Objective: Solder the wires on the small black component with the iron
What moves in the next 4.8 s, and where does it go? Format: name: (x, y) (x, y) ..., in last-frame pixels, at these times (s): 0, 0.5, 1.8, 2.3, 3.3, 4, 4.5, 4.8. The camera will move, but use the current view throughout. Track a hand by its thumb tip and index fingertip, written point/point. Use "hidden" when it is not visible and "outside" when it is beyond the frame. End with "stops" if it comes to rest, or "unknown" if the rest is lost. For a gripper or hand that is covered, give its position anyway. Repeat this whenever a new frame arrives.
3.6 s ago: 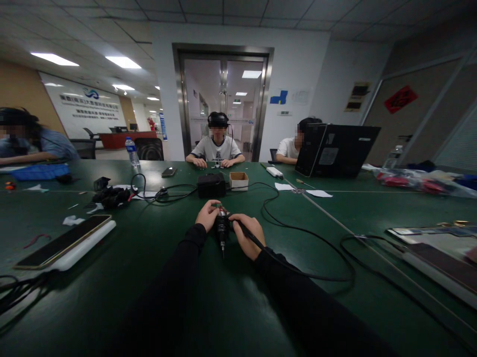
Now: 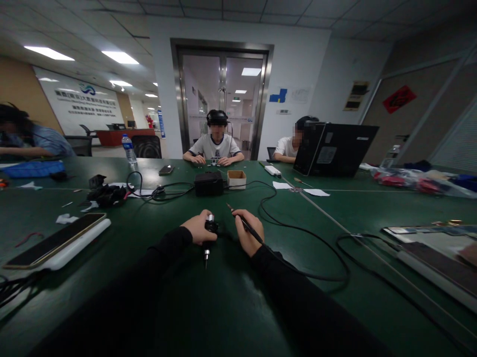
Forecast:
black cylindrical component with metal tip and wires: (210, 232) (123, 258) hidden (217, 226) stops
left hand: (216, 237)/(214, 218) (126, 261)/(134, 235) unknown

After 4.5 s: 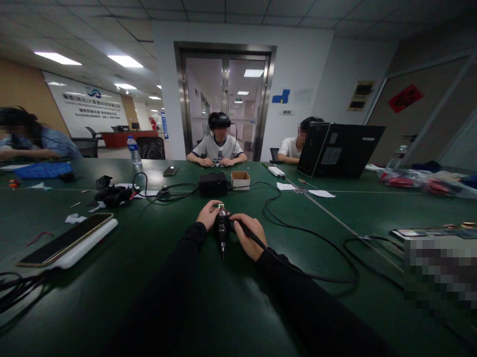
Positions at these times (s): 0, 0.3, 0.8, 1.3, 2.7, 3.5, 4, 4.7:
left hand: (221, 209)/(222, 204) (222, 209)/(222, 204) (220, 209)/(222, 204) (222, 209)/(222, 204) (221, 209)/(222, 205) (228, 222)/(222, 211) (229, 232)/(223, 211) (229, 235)/(226, 212)

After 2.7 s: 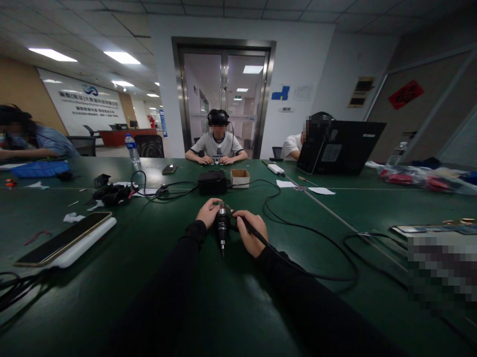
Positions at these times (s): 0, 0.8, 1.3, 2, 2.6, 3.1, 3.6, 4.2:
black cylindrical component with metal tip and wires: (223, 225) (222, 226) (225, 224) (225, 226) hidden hidden (136, 258) (225, 226)
left hand: (220, 206)/(222, 202) (228, 220)/(222, 209) (229, 230)/(223, 209) (228, 233)/(226, 210) unknown

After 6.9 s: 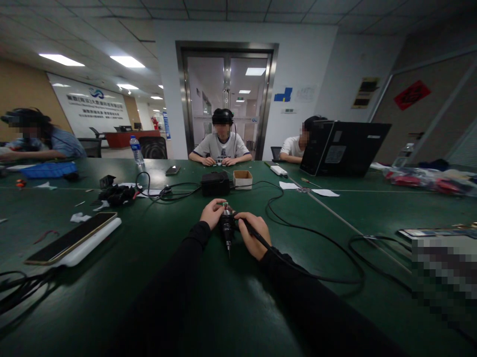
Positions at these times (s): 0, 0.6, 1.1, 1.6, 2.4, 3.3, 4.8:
black corded soldering iron: (250, 229) (249, 229) (251, 230) (251, 230) (254, 228) (258, 217) (262, 221)
left hand: (227, 208)/(226, 202) (227, 206)/(226, 202) (226, 208)/(226, 202) (225, 209)/(226, 202) (224, 208)/(226, 204) (221, 210)/(226, 214) (216, 211)/(213, 204)
right hand: (240, 221)/(234, 219) (239, 222)/(233, 220) (241, 221)/(235, 219) (240, 221)/(234, 220) (244, 219)/(238, 219) (249, 208)/(244, 210) (253, 211)/(249, 210)

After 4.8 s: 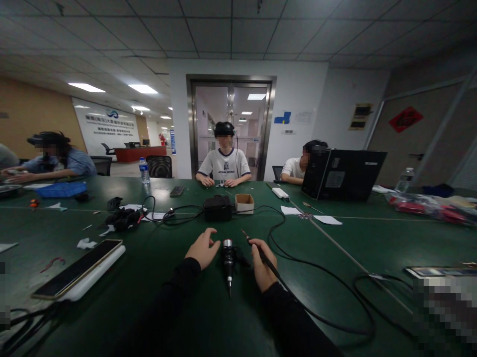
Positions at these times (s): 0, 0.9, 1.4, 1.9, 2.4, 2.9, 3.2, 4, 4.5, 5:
black cylindrical component with metal tip and wires: (229, 261) (158, 278) (138, 290) (115, 304) (228, 265) stops
black corded soldering iron: (263, 257) (264, 261) (262, 258) (261, 258) (262, 259) (261, 261) (261, 263) (252, 268) stops
left hand: (217, 243)/(215, 234) (160, 286)/(164, 256) unknown
right hand: (254, 246)/(250, 243) (254, 249)/(250, 248) (253, 248)/(249, 247) (251, 249)/(248, 247) (253, 250)/(249, 247) (252, 250)/(247, 248) (251, 252)/(246, 250) (243, 260)/(237, 259) stops

